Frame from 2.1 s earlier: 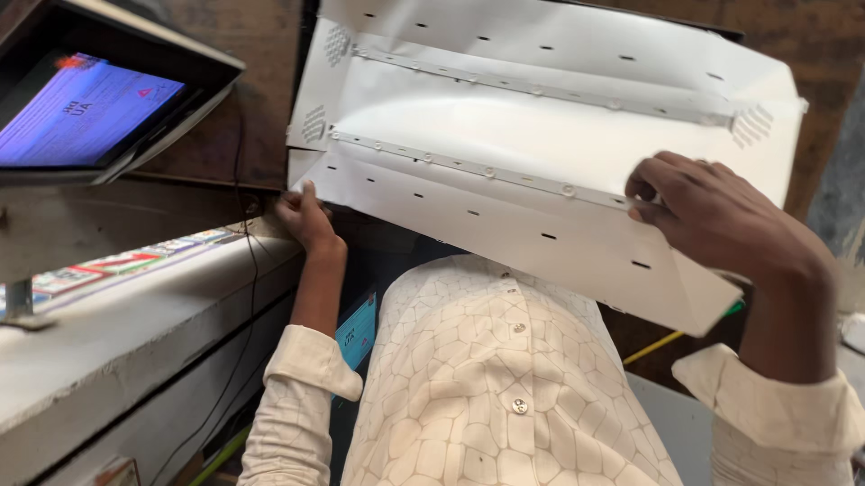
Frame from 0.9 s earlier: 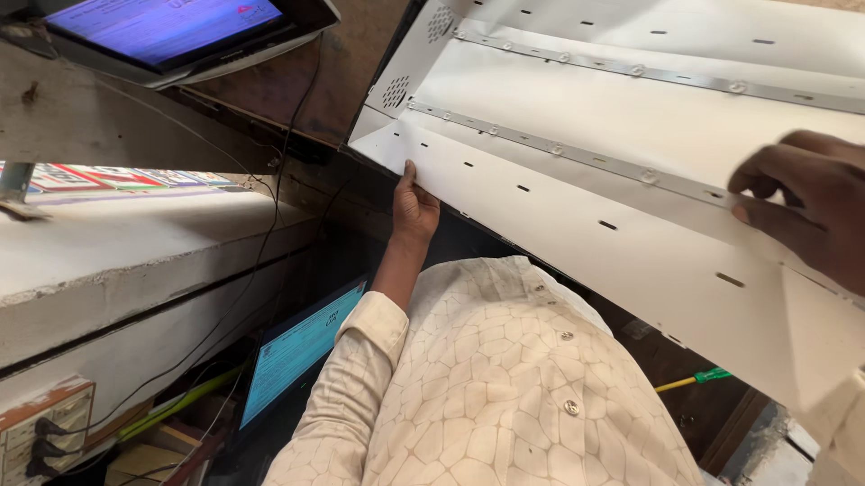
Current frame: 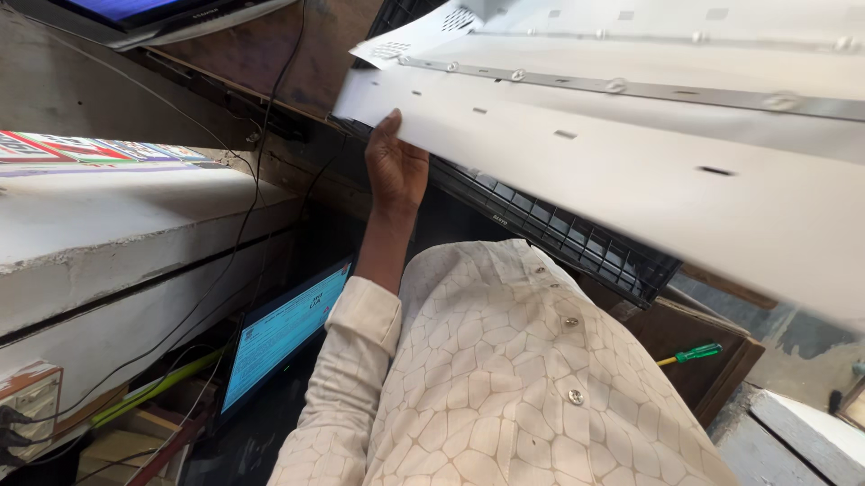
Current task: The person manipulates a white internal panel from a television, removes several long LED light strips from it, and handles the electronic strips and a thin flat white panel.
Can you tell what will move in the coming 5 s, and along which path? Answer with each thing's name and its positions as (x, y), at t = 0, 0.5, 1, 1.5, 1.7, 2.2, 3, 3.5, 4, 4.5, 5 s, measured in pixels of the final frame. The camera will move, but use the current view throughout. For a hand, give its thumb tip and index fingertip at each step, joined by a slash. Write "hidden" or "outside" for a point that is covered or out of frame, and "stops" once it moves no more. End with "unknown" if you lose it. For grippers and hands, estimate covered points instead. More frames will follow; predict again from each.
white TV reflector panel: (635, 108) (579, 183) (608, 192) (620, 205) (655, 128) (749, 103) (754, 144) (695, 188) (726, 191) (734, 178) (725, 166)
long LED light strip: (649, 90) (556, 212) (595, 212) hidden hidden hidden (735, 146) (663, 244) (692, 278) (658, 170) (689, 161)
left hand: (392, 116)/(401, 110) (453, 216)/(464, 206) (495, 235)/(500, 225) (564, 228)/(563, 199) (667, 199)/(683, 169) (566, 132)/(555, 110) (529, 167)/(540, 145) (572, 133)/(573, 114) (593, 153)/(590, 130) (630, 164)/(637, 141) (667, 168)/(667, 140)
right hand: (794, 196)/(802, 174) (719, 290)/(724, 276) (511, 146)/(518, 115) (570, 121)/(559, 117) (654, 163)/(669, 101) (746, 122)/(752, 115) (707, 185)/(704, 166) (572, 261)/(568, 215) (611, 175)/(628, 155) (644, 167)/(651, 152) (696, 164)/(695, 152)

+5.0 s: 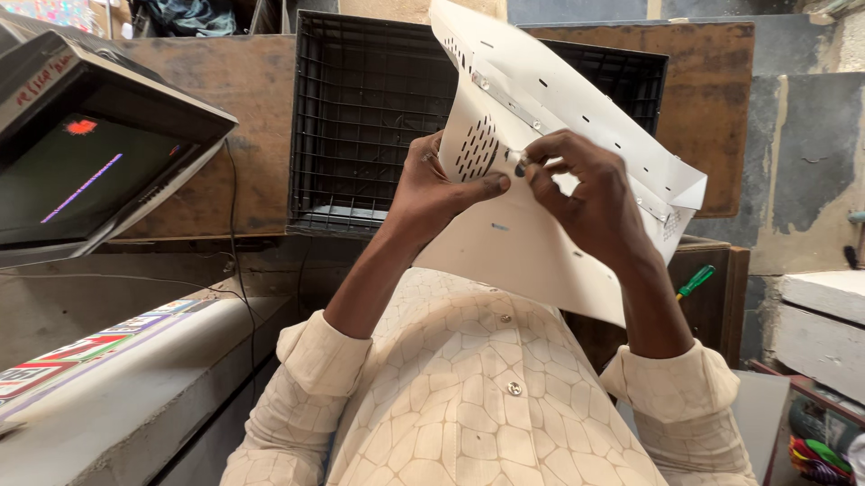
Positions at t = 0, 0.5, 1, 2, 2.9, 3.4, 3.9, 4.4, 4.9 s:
white TV reflector panel: (554, 162) (556, 155) (570, 164) (558, 184) (541, 195) (530, 190) (502, 163) (489, 176) (509, 174)
long LED light strip: (527, 167) (548, 167) (545, 194) (588, 232) (583, 194) (580, 196) (509, 210) (469, 211) (482, 212)
left hand: (507, 183)/(501, 157) (519, 167)/(523, 167) (501, 202)/(478, 161) (501, 213)/(399, 156) (518, 170)/(512, 169) (511, 173)/(503, 173) (433, 164)/(379, 163) (363, 175)/(332, 169) (547, 257)/(564, 235)
right hand: (533, 168)/(529, 157) (555, 177)/(546, 159) (527, 209)/(543, 195) (512, 153)/(532, 134) (529, 127)/(540, 113) (525, 133)/(537, 115) (565, 180)/(565, 153) (593, 301)/(600, 283) (611, 304)/(610, 294)

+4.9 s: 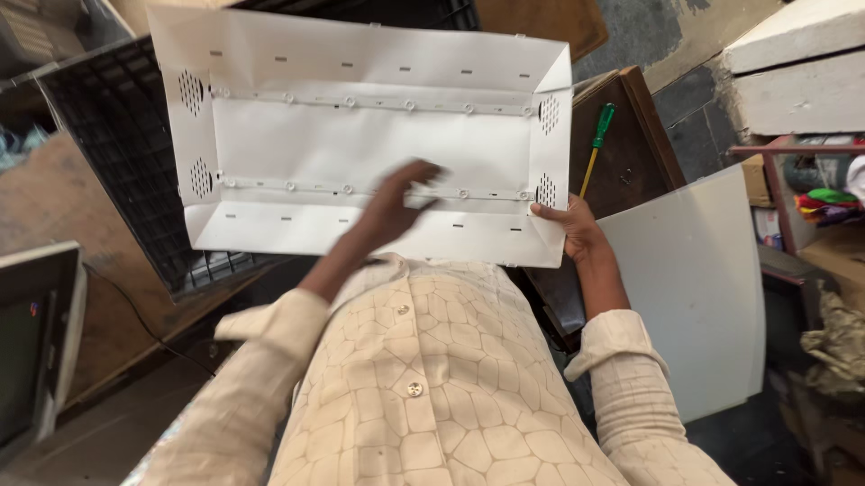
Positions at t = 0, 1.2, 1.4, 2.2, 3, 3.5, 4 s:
white TV reflector panel: (372, 142) (484, 147) (496, 153) (537, 163) (538, 167) (546, 144) (549, 157)
long LED light strip: (372, 192) (432, 211) (433, 211) (539, 181) (505, 161) (497, 148) (511, 153)
left hand: (439, 203)/(441, 173) (540, 225)/(547, 205) (538, 213)/(544, 194) (534, 203)/(552, 169) (510, 162)/(509, 137) (498, 132)/(496, 117) (517, 147)/(511, 119)
right hand: (535, 206)/(535, 194) (560, 223)/(563, 241) (551, 215)/(550, 231) (536, 193)/(513, 213) (518, 188)/(497, 203) (526, 186)/(493, 195) (555, 188)/(508, 181)

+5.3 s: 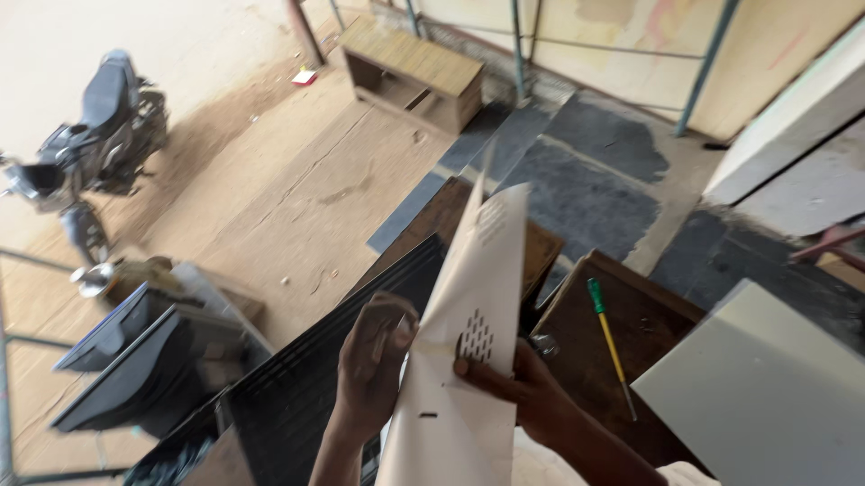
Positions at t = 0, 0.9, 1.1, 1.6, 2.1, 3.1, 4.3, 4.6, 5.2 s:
white TV reflector panel: (466, 324) (437, 318) (439, 319) (448, 317) (411, 276) (387, 281) (401, 284) (392, 286) (383, 283)
long LED light strip: hidden (355, 308) (347, 304) (297, 303) (361, 322) (336, 357) (357, 347) (368, 339) (368, 346)
left hand: (404, 325)/(413, 321) (326, 293)/(346, 279) (311, 282)/(329, 265) (206, 259)/(230, 247) (341, 273)/(351, 258) (315, 335)/(316, 311) (361, 368)/(353, 345) (369, 373)/(356, 359) (373, 383)/(362, 359)
right hand: (469, 359)/(463, 352) (452, 364)/(445, 363) (452, 366)/(448, 357) (465, 383)/(463, 378) (471, 376)/(455, 341) (347, 370)/(349, 365) (365, 359)/(365, 356) (369, 369)/(377, 365) (365, 381)/(380, 378)

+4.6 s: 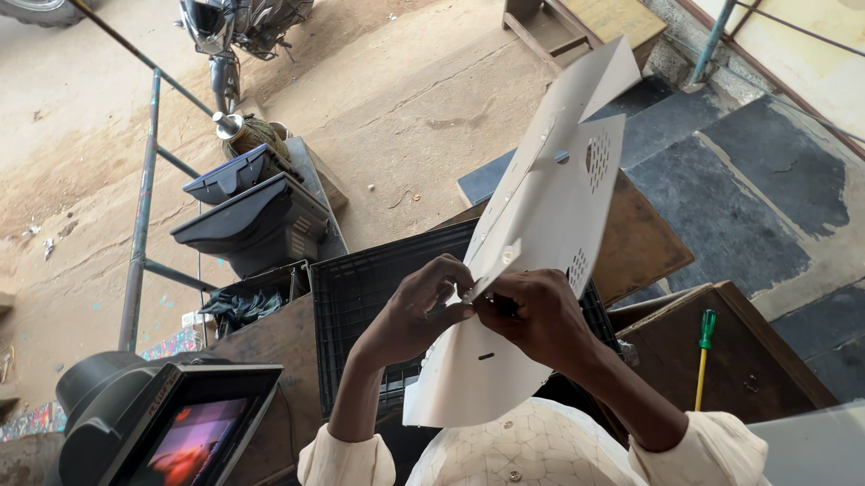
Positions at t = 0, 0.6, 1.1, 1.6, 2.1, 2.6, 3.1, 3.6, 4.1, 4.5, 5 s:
white TV reflector panel: (534, 236) (524, 230) (526, 228) (505, 238) (518, 240) (519, 244) (513, 238) (529, 240) (530, 243) (526, 242) (464, 233)
long LED light strip: (487, 278) (484, 284) (470, 283) (466, 280) (464, 280) (461, 285) (461, 297) (463, 284) (442, 289) (442, 289) (388, 280)
left hand: (478, 311)/(469, 291) (475, 321)/(470, 294) (463, 324)/(465, 297) (455, 322)/(453, 293) (459, 323)/(454, 296) (450, 329)/(453, 293) (454, 339)/(455, 300) (448, 334)/(459, 288) (452, 325)/(455, 286) (453, 317)/(456, 287) (394, 292)/(393, 267)
right hand: (476, 307)/(484, 306) (470, 316)/(484, 319) (461, 319)/(474, 322) (462, 315)/(469, 321) (449, 323)/(472, 324) (459, 330)/(462, 315) (461, 322)/(469, 320) (459, 320)/(462, 315) (456, 314)/(444, 296) (452, 317)/(463, 309) (431, 356)/(439, 346)

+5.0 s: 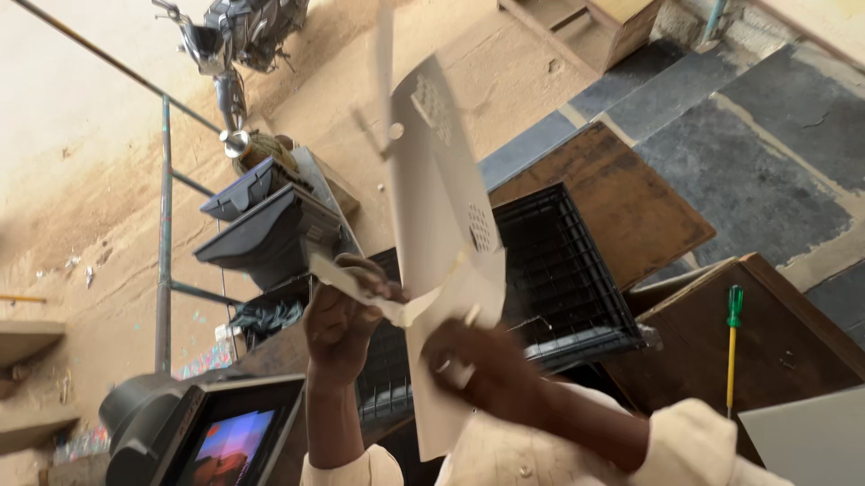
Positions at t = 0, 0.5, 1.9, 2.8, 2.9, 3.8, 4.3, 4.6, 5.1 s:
white TV reflector panel: (446, 243) (458, 230) (471, 239) (504, 269) (522, 278) (554, 302) (531, 295) (530, 303) (540, 302)
long LED light strip: (372, 297) (391, 301) (463, 288) (545, 290) (556, 294) (612, 329) (556, 336) (559, 343) (565, 344)
left hand: (379, 309)/(376, 283) (406, 316)/(400, 296) (457, 330)/(450, 302) (406, 310)/(403, 299) (404, 341)/(398, 345) (454, 336)/(454, 336) (450, 336)/(457, 330) (464, 346)/(459, 334) (471, 343)/(465, 335)
right hand: (424, 369)/(430, 359) (417, 329)/(413, 300) (465, 321)/(476, 298) (584, 264)/(593, 249) (612, 262)/(622, 250) (718, 312)/(714, 294) (542, 338)/(536, 318) (472, 344)/(472, 334) (477, 336)/(478, 330)

